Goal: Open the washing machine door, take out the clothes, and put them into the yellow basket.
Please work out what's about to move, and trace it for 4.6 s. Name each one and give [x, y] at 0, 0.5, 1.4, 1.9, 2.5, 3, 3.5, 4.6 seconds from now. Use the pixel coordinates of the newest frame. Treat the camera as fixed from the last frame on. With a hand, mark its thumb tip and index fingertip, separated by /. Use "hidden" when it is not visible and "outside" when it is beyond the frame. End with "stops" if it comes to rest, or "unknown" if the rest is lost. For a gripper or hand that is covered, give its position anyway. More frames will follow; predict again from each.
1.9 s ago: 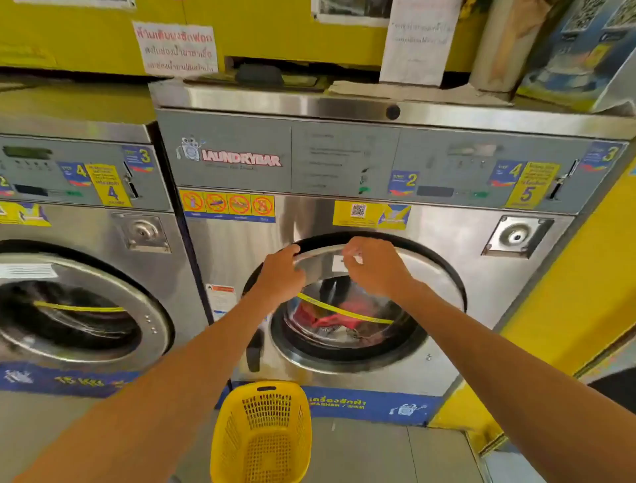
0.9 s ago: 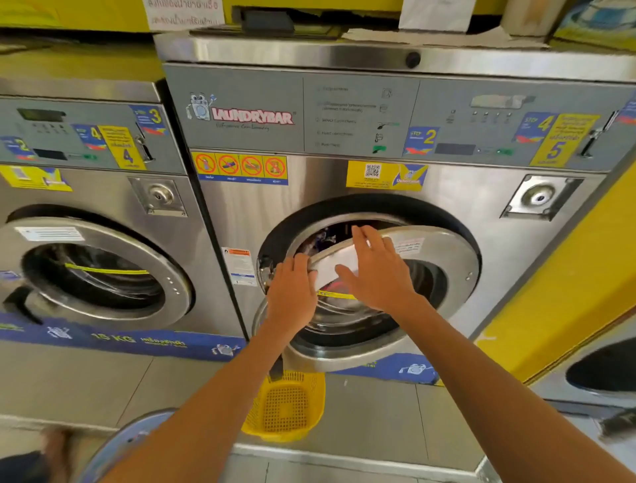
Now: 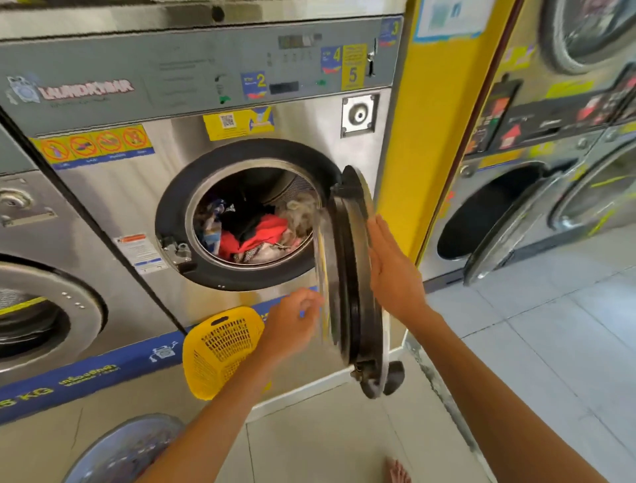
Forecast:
round steel washer door with black handle: [353, 279] [380, 276] [375, 279] [374, 277] [387, 244] stops
black garment: [243, 219] [243, 219] [243, 219] [243, 219] [243, 219] [243, 219] [243, 219] [248, 258]
left hand: [316, 303]/[323, 306] [413, 250]/[420, 233] [446, 246]/[436, 218] [442, 227]/[450, 225] [304, 272]/[302, 266] [226, 269]/[229, 268] [216, 285]/[220, 272] [244, 275]/[248, 272]
right hand: [369, 249]/[372, 212] [456, 236]/[453, 203] [466, 229]/[466, 201] [454, 236]/[460, 206] [331, 269]/[326, 273] [253, 261]/[253, 268] [244, 255]/[239, 254] [250, 254]/[252, 251]

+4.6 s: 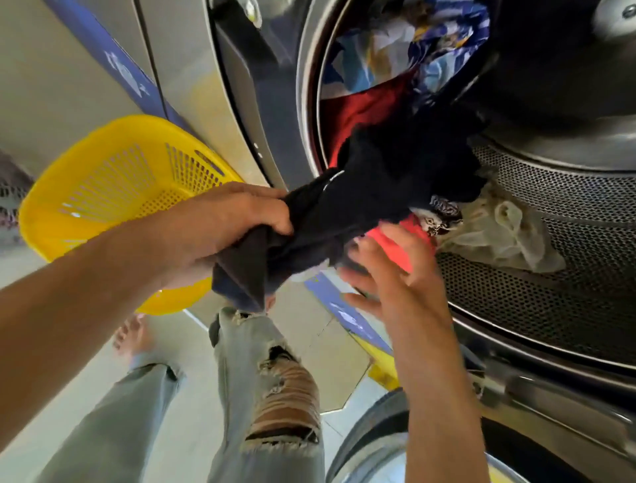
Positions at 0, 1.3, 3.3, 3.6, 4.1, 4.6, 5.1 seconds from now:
black garment: [348, 199] [157, 232] [157, 232] [157, 232] hidden hidden hidden
blue and orange leaf-print garment: [412, 50] [414, 42] [202, 169] [172, 210] [84, 207] [133, 212] [133, 212]
bright red garment: [397, 239] [397, 239] [397, 239] [397, 239] [397, 239] [327, 172] [236, 223]
left hand: [287, 239]/[306, 232] [214, 140]/[227, 141] [203, 216]/[232, 179] [160, 292]/[189, 295] [110, 213]/[125, 200] [211, 234]/[222, 213] [211, 186]/[254, 199]
right hand: [358, 236]/[370, 218] [338, 80]/[380, 30] [248, 254]/[258, 251] [270, 241]/[248, 230] [172, 221]/[169, 221] [325, 145]/[388, 131] [201, 261]/[222, 234]

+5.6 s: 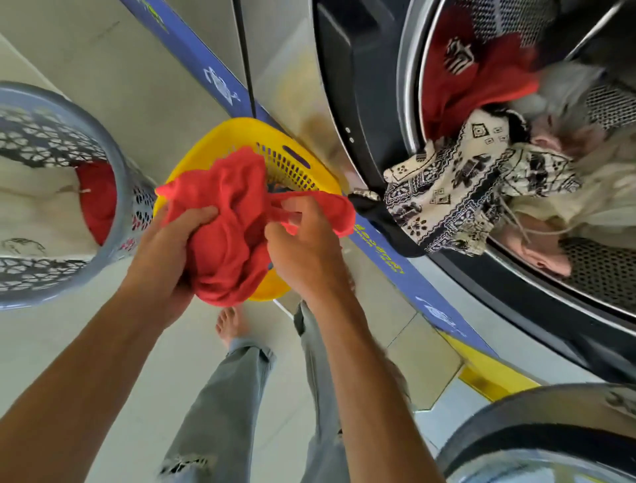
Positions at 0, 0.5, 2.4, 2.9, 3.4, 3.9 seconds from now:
bright red garment: [234, 227] [280, 259] stops
black and cream elephant-print garment: [462, 184] [460, 180] [258, 215] [235, 192] stops
red garment with small print: [472, 75] [472, 75] [472, 75] [472, 75] [464, 109] [482, 119]
left hand: [221, 211]/[221, 195] [270, 208]/[271, 201] [271, 174]/[268, 161] [345, 193]/[349, 178] [332, 203]/[335, 189] [346, 214]/[360, 200]
right hand: [267, 222]/[274, 204] [447, 181]/[502, 155] [309, 210]/[304, 195] unknown

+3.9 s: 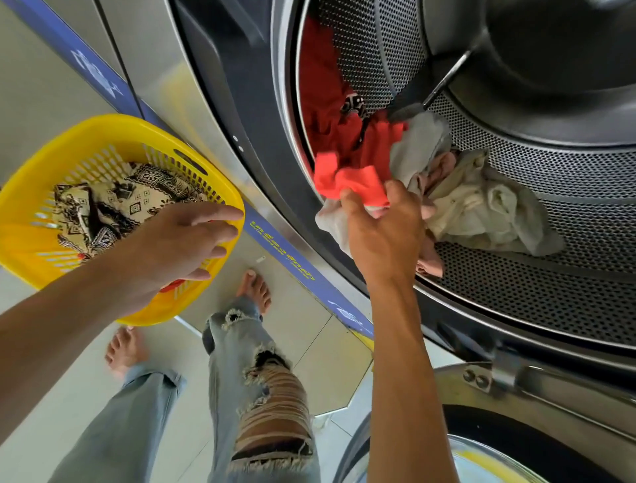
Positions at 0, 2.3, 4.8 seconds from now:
red garment with small print: [346, 139] [324, 120] [324, 120]
cream garment: [492, 209] [221, 225] [139, 197]
left hand: [232, 227]/[249, 211] [148, 255]/[168, 232] unknown
right hand: [347, 193]/[362, 196] [310, 194]/[307, 189] unknown

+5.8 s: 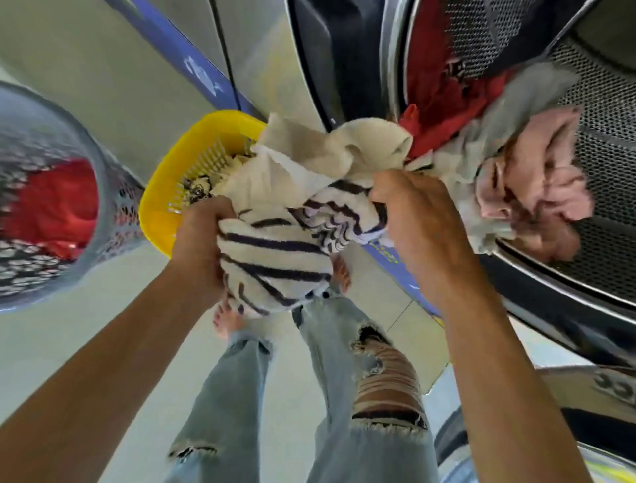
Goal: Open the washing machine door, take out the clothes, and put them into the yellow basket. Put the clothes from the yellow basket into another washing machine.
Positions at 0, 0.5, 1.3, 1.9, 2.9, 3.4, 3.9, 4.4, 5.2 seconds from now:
yellow plastic laundry basket: [229, 194] [229, 194] [246, 207] [289, 344] outside outside outside outside outside
black and cream elephant-print garment: [199, 189] [199, 189] [195, 226] [229, 375] outside outside outside outside outside
white garment with black stripes: [298, 224] [235, 213] [254, 218] [307, 350] outside outside outside outside outside
left hand: [241, 223]/[234, 223] [181, 210]/[182, 183] [182, 192]/[195, 158] [203, 322]/[235, 256] outside outside outside outside outside
right hand: [374, 190]/[385, 220] [275, 229]/[271, 207] [294, 259]/[313, 221] [361, 385]/[388, 332] outside outside outside outside outside

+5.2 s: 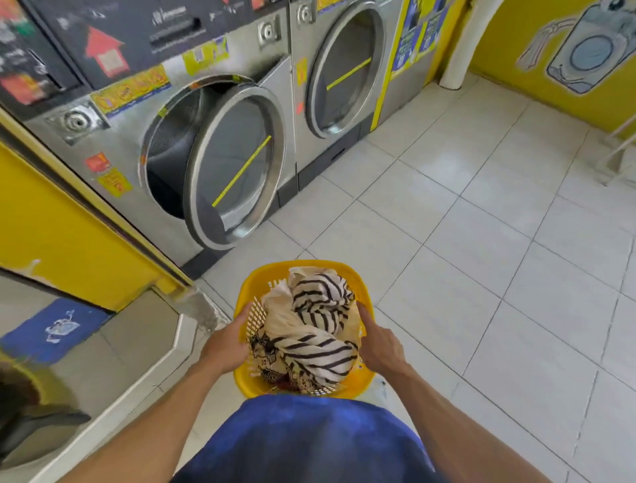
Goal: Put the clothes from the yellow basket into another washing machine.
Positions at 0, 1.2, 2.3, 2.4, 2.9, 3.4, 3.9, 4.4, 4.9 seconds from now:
yellow plastic laundry basket: [304, 331] [222, 305] [221, 319] [218, 323] [192, 363] [181, 354] stops
black and cream elephant-print garment: [270, 361] [237, 338] [253, 333] [253, 333] [225, 366] [219, 366] [219, 366] [219, 366] hidden
white garment with black stripes: [313, 327] [220, 296] [210, 317] [209, 319] [182, 361] [174, 351] stops
left hand: [241, 347]/[251, 300] [206, 357]/[175, 344] [244, 354]/[217, 368] [245, 353]/[220, 369] [222, 382]/[199, 405] [215, 363]/[192, 389] [171, 298]/[158, 303] [167, 209]/[151, 215] [211, 143]/[188, 132]
right hand: [369, 341]/[362, 299] [253, 262]/[221, 251] [216, 285]/[192, 298] [210, 288]/[188, 304] [177, 328]/[162, 345] [180, 310]/[176, 318] [183, 254]/[180, 263] [186, 163]/[179, 168] [220, 121]/[210, 108]

